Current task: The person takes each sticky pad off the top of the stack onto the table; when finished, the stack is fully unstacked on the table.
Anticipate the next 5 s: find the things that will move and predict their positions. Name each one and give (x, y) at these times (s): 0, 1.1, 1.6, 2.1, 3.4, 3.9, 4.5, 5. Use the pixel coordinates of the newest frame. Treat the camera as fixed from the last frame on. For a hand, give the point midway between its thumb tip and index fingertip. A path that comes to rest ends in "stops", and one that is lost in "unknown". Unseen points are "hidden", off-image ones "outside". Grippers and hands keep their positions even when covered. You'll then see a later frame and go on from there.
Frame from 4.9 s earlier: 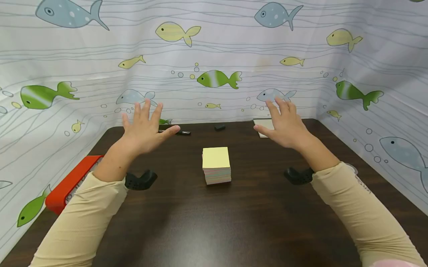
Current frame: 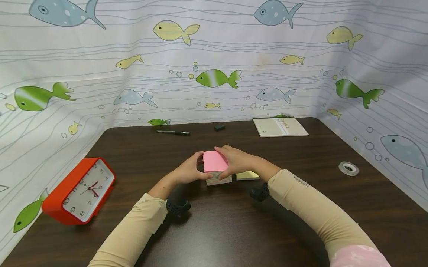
pink sticky pad: (215, 161) (223, 160) (242, 157) (262, 160) (276, 168) stops
right hand: (212, 164) (220, 162) (238, 159) (259, 162) (260, 160) (235, 161) (214, 165) (219, 163)

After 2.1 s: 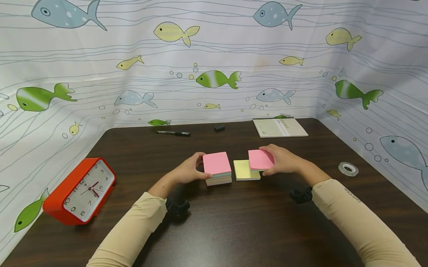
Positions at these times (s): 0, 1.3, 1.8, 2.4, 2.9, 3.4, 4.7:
pink sticky pad: (261, 159) (272, 166) stops
pink sticky pad: (217, 162) (217, 162) (217, 162) (214, 162) (220, 161) (234, 160) (277, 161)
right hand: (259, 162) (260, 160) (235, 162) (213, 165) (218, 164) (232, 162) (277, 164)

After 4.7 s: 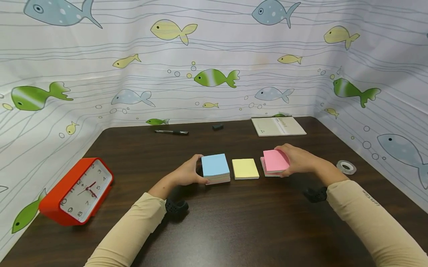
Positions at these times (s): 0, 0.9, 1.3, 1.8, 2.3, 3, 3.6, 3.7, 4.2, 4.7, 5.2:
pink sticky pad: (276, 160) (304, 162) (299, 165) stops
blue sticky pad: (215, 165) (215, 165) (215, 165) (215, 165) (215, 165) (213, 164) (218, 164) (220, 166) (222, 187) (218, 199) (219, 199)
right hand: (275, 163) (303, 165) (300, 164) (273, 161) (243, 161) (212, 164) (215, 166) (217, 168) (219, 188) (215, 201) (214, 199)

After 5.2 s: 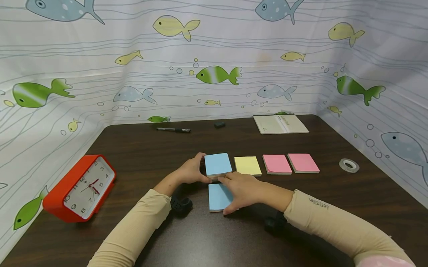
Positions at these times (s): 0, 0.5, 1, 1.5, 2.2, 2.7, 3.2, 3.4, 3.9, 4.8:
blue sticky pad: (218, 164) (218, 164) (217, 164) (220, 163) (241, 175) (252, 186) (252, 194) stops
right hand: (216, 197) (216, 176) (214, 165) (217, 166) (237, 178) (250, 190) (246, 193) (242, 186) (226, 171) (216, 167)

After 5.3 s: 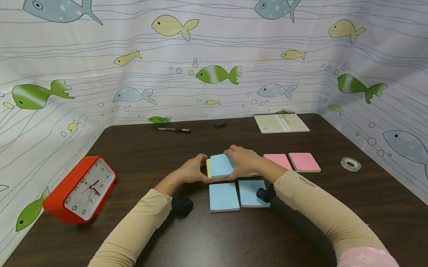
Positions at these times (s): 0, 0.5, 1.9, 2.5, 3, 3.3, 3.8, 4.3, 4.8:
blue sticky pad: (222, 165) (231, 172) (296, 191) (291, 196) stops
yellow sticky pad: (209, 168) (209, 168) (209, 168) (209, 168) (209, 168) (209, 168) (209, 168) (217, 169) (216, 167)
right hand: (222, 166) (230, 173) (288, 191) (286, 186) (264, 175) (249, 171) (227, 163) (217, 168) (219, 168)

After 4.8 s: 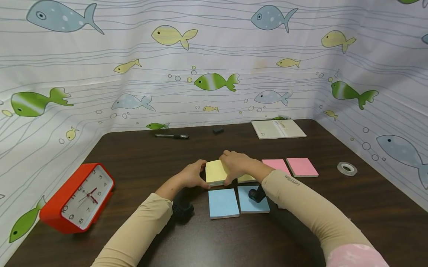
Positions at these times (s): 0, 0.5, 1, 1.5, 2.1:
yellow sticky pad: (217, 171) (227, 168) (240, 171) (257, 177) hidden
right hand: (218, 173) (226, 170) (240, 173) (258, 179) unknown

